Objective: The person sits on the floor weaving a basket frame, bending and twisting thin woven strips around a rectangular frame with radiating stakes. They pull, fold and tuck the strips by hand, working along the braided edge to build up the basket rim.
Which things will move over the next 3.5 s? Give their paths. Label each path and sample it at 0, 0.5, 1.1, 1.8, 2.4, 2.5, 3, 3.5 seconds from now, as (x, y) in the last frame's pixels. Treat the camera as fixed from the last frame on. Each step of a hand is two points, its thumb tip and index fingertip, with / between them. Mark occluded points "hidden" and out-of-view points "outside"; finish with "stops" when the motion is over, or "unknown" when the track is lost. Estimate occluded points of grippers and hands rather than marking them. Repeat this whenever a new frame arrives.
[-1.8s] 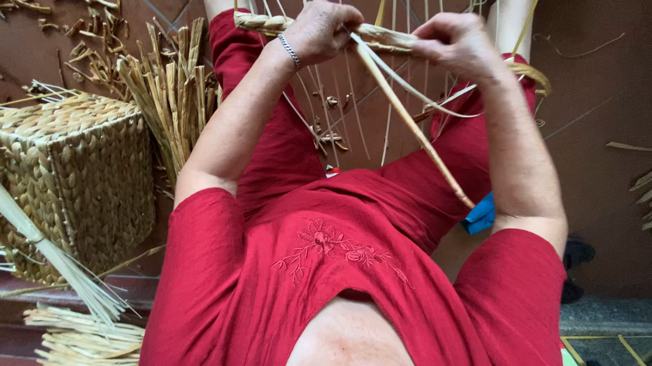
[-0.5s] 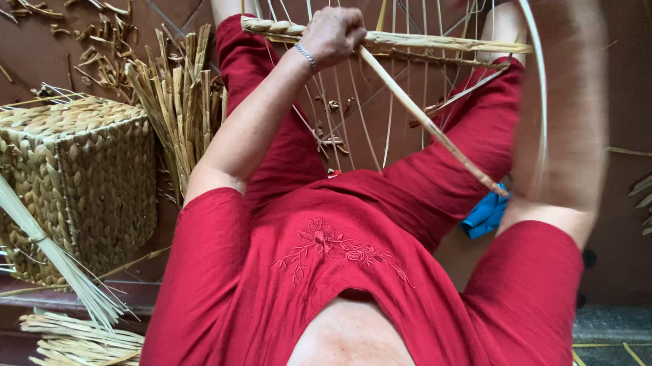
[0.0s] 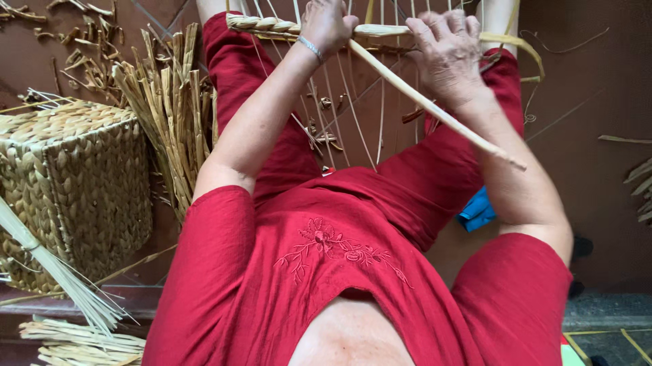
wire basket frame with stakes and braided rim: (372, 43) (374, 48) (366, 45) (368, 48) (359, 61) stops
pale rounded water hyacinth strip: (436, 110) (432, 125) (373, 40) (397, 36) (470, 51) stops
flat bent water hyacinth strip: (479, 37) (473, 97) (469, 79) (458, 92) (427, 91) (441, 89) (487, 66) (441, 67)
long straight water hyacinth strip: hidden hidden hidden hidden hidden hidden (199, 128) (201, 115)
left hand: (357, 19)/(345, 18) (357, 57)/(369, 29) (363, 6)/outside (351, 47)/(355, 25) (273, 34)/(281, 14) (205, 37)/(208, 26) (179, 100)/(180, 99) (185, 80)/(190, 83)
right hand: (416, 55)/(413, 28) (398, 69)/(402, 66) (380, 25)/(383, 14) (407, 13)/(394, 30) (514, 36)/(496, 40) (526, 43)/(502, 51) (558, 107)/(566, 101) (458, 90)/(454, 85)

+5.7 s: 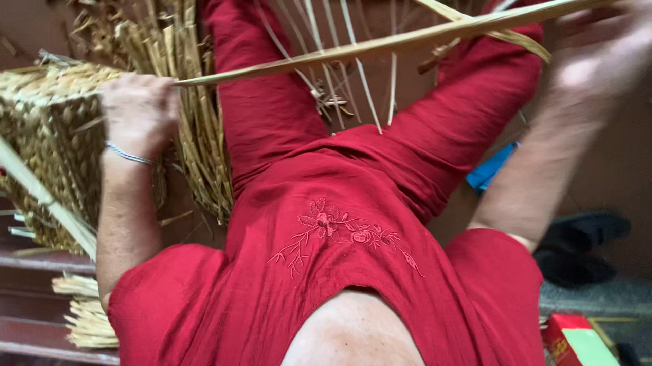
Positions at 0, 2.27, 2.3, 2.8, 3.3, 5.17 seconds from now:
wire basket frame with stakes and braided rim: (357, 30) outside outside outside outside outside
pale rounded water hyacinth strip: hidden outside outside (502, 12) outside outside
flat bent water hyacinth strip: (489, 28) outside outside outside (428, 5) (522, 0)
long straight water hyacinth strip: (377, 46) (188, 60) stops
left hand: (169, 91)/(166, 90) outside outside outside outside unknown

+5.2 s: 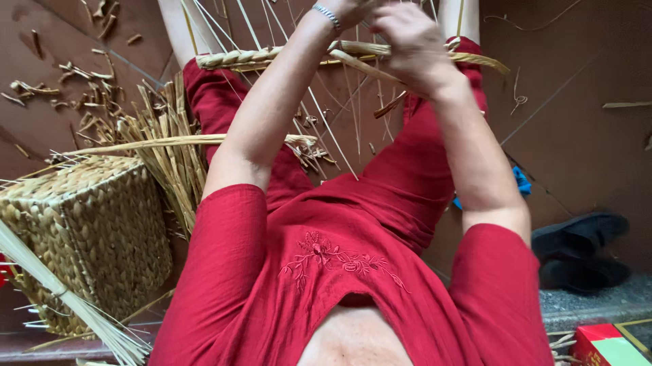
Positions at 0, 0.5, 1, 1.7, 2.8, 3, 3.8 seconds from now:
wire basket frame with stakes and braided rim: (331, 53) (331, 55) (331, 57) outside (337, 62) (336, 60) (325, 61)
pale rounded water hyacinth strip: (372, 71) (372, 71) (393, 75) (366, 96) (361, 82) (367, 75) (425, 60)
flat bent water hyacinth strip: (453, 57) (453, 57) (416, 62) outside (463, 68) (476, 69) (409, 37)

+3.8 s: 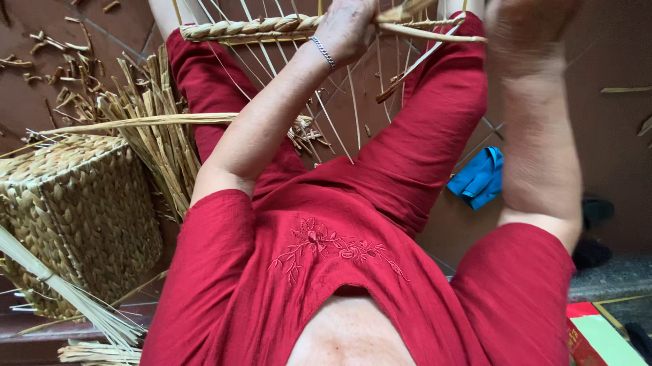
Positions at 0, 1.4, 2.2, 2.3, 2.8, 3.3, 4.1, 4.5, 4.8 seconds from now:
wire basket frame with stakes and braided rim: (321, 36) (318, 38) outside outside outside outside outside outside outside
pale rounded water hyacinth strip: (433, 36) (402, 37) (384, 78) (375, 91) (394, 63) (382, 62) (393, 68) (385, 66) (392, 72)
flat bent water hyacinth strip: (413, 10) (391, 16) outside outside outside outside (414, 18) (480, 20) (480, 3)
left hand: (368, 24)/(371, 16) (375, 5)/(372, 10) outside outside (398, 4)/outside outside/(386, 1) outside outside outside
right hand: outside (376, 31)/(408, 3) outside outside outside (418, 30)/(431, 32) (419, 7)/(422, 4) outside outside

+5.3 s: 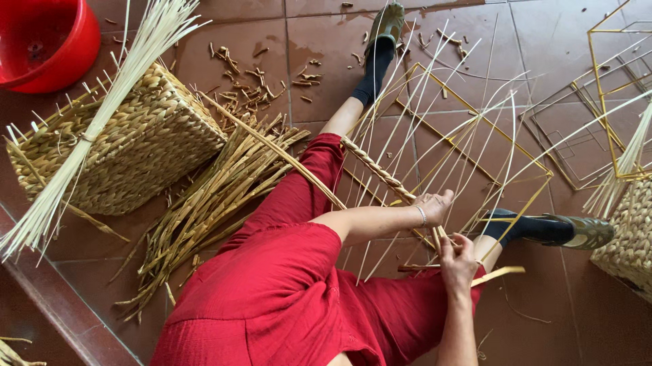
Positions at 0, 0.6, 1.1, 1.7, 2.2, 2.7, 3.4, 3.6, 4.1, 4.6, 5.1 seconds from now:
wire basket frame with stakes and braided rim: (440, 168) (440, 166) (440, 167) (440, 170) (439, 159) (403, 201) (397, 204) (398, 205) (410, 196) (440, 170) (440, 169)
pale rounded water hyacinth strip: (438, 242) (448, 248) (451, 241) (464, 197) (493, 227) (476, 249) (455, 268) (464, 262) (468, 254) (478, 265) (471, 264)
flat bent water hyacinth strip: (484, 278) (489, 270) (497, 220) (479, 280) (482, 275) (494, 275) (466, 268) (480, 262) (486, 218) (490, 225) (493, 226)
left hand: (442, 219)/(445, 200) (439, 232)/(441, 230) (451, 224)/(452, 207) (449, 221)/(448, 203) (460, 235)/(456, 225) (444, 229)/(445, 223) (438, 240)/(442, 232) (437, 240)/(444, 239) (446, 224)/(451, 206) (456, 227)/(455, 212) (457, 231)/(455, 217)
right hand: (443, 240)/(451, 238) (456, 258)/(460, 255) (478, 233)/(494, 227) (449, 219)/(453, 219) (457, 225)/(459, 221) (453, 240)/(460, 245) (470, 288)/(485, 286) (507, 284)/(509, 280) (450, 232)/(453, 230) (456, 224)/(463, 219) (460, 227)/(471, 228)

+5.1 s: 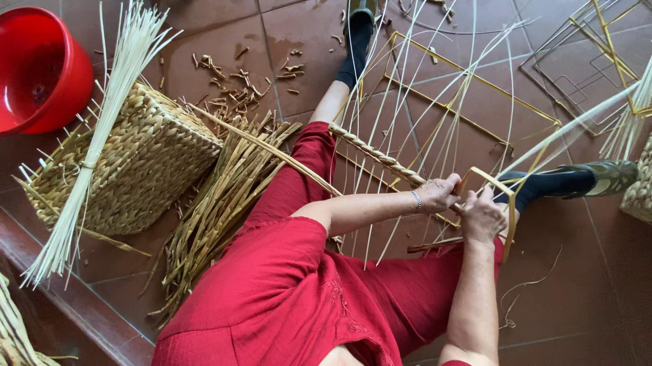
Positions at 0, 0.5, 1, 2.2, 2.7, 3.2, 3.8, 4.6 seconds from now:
wire basket frame with stakes and braided rim: (438, 137) (437, 137) (438, 137) (427, 148) (411, 162) (395, 177) (400, 172) (425, 148)
pale rounded water hyacinth strip: (484, 230) (515, 229) (487, 246) (476, 225) (455, 229) (448, 229) (459, 213) hidden
flat bent water hyacinth strip: (501, 187) (497, 195) (493, 184) (481, 223) (462, 226) (469, 228) (460, 186) hidden
left hand: (465, 198)/(461, 183) (472, 198)/(468, 185) (474, 211)/(472, 204) (471, 204)/(475, 197) unknown
right hand: (468, 194)/(479, 193) (468, 205)/(471, 201) (476, 207)/(483, 204) (518, 249)/(524, 244) (467, 238)/(470, 242) (466, 247)/(474, 242) (474, 203)/(476, 192) (480, 215)/(492, 224)

